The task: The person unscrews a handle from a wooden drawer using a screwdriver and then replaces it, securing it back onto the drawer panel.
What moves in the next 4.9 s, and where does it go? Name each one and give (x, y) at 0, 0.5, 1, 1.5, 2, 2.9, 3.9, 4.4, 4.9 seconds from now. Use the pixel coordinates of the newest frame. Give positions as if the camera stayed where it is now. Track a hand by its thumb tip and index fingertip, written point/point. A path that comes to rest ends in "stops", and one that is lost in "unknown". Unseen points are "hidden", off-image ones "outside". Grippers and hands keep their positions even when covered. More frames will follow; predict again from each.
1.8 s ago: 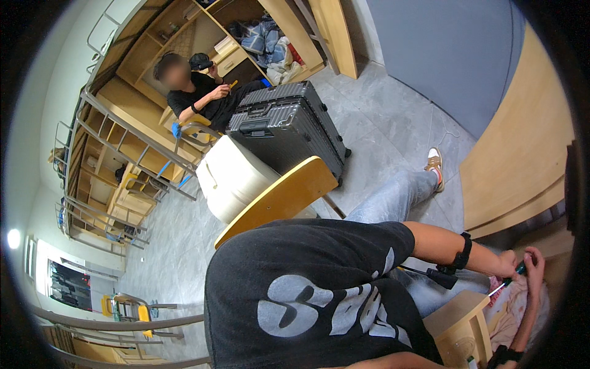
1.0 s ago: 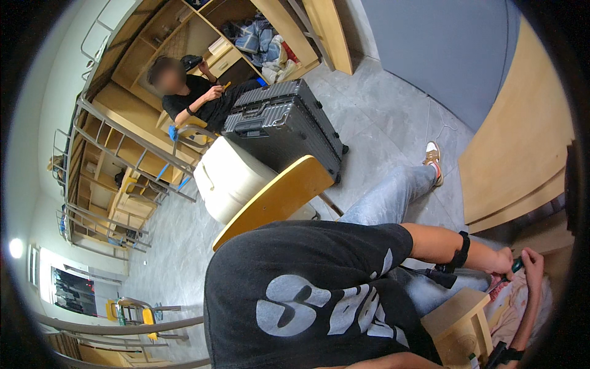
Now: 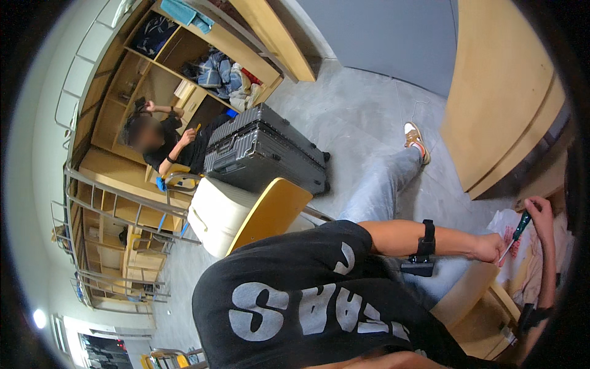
left hand: (493, 268)/(497, 265) (492, 269)/(495, 266) (491, 266)/(493, 265) (499, 257)/(505, 257) (497, 259)/(501, 260) (502, 263)/(499, 261) stops
right hand: (528, 201)/(529, 199) (528, 208)/(527, 200) (516, 218)/(522, 195) (522, 219)/(525, 198) (522, 215)/(525, 196) (529, 203)/(529, 198) (528, 207)/(531, 202) (530, 207)/(530, 195) (524, 208)/(525, 200)

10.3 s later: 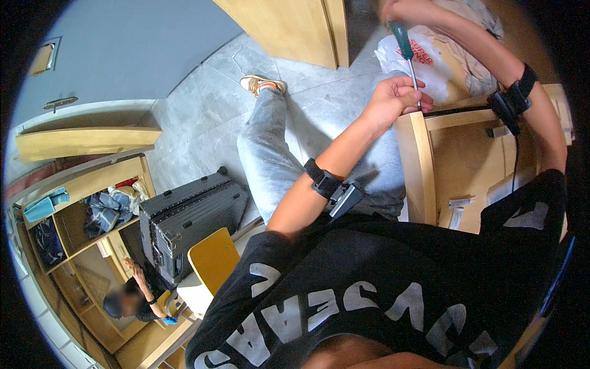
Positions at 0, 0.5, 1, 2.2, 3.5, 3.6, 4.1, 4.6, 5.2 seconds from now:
green-handled screwdriver: (407, 56) (411, 54) (410, 54) (403, 52) (405, 53) (403, 53) (406, 52) (408, 56) (395, 41)
left hand: (420, 93)/(423, 91) (424, 97)/(424, 91) (425, 103)/(421, 92) (416, 108)/(420, 106) (416, 110)/(421, 107) (415, 109)/(420, 106) (414, 108)/(420, 105) (411, 109)/(420, 104) (416, 110)/(423, 110)
right hand: (385, 20)/(386, 19) (386, 18)/(387, 15) (384, 16)/(387, 13) (374, 22)/(384, 23) (375, 23)/(383, 24) (377, 24)/(386, 27) (381, 16)/(401, 21) (379, 14)/(398, 24) (378, 8)/(395, 20)

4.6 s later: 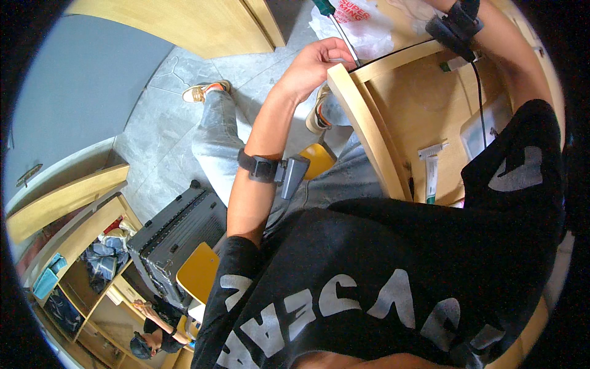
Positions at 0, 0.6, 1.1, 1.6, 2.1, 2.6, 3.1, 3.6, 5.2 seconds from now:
green-handled screwdriver: (329, 13) (310, 3) outside (340, 7) (337, 8) (337, 10) (336, 9) (349, 0) outside
left hand: (348, 67)/(356, 59) (353, 67)/(362, 64) (349, 66)/(353, 67) (355, 68)/(364, 65) (353, 68)/(362, 67) (350, 68)/(360, 69) (348, 69)/(361, 69) (352, 64)/(358, 63) (362, 55)/(370, 58)

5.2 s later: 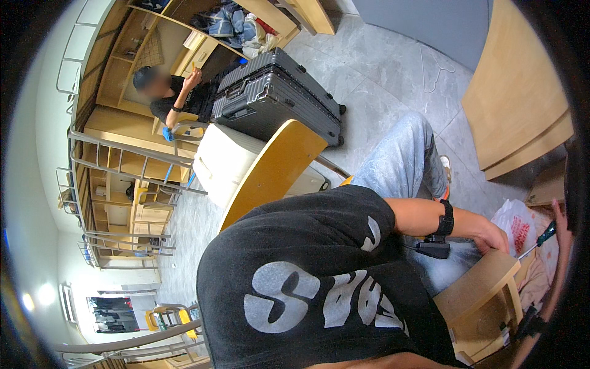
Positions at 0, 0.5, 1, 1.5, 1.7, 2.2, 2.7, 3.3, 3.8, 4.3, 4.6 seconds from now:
right hand: (552, 203)/(556, 211) (556, 208)/(554, 208) (549, 210)/(557, 214) (556, 207)/(558, 211) (556, 207)/(558, 210) (556, 210)/(560, 216) (561, 211)/(561, 218) (553, 208)/(553, 218) (553, 212)/(555, 218) stops

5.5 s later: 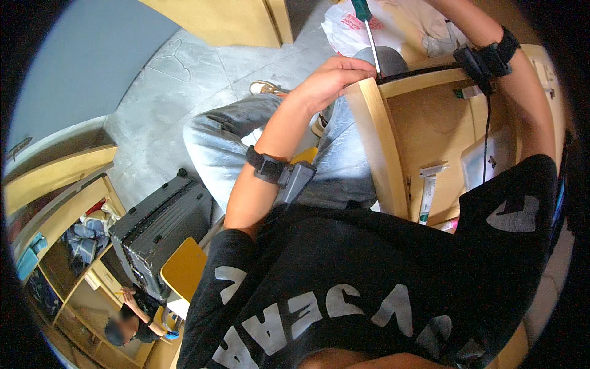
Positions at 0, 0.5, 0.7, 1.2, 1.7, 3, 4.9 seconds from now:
left hand: (369, 76)/(379, 76) (374, 89)/(381, 89) (374, 90)/(377, 89) (372, 89)/(383, 85) (367, 82)/(375, 83) (363, 83)/(368, 82) (330, 58)/(342, 61)

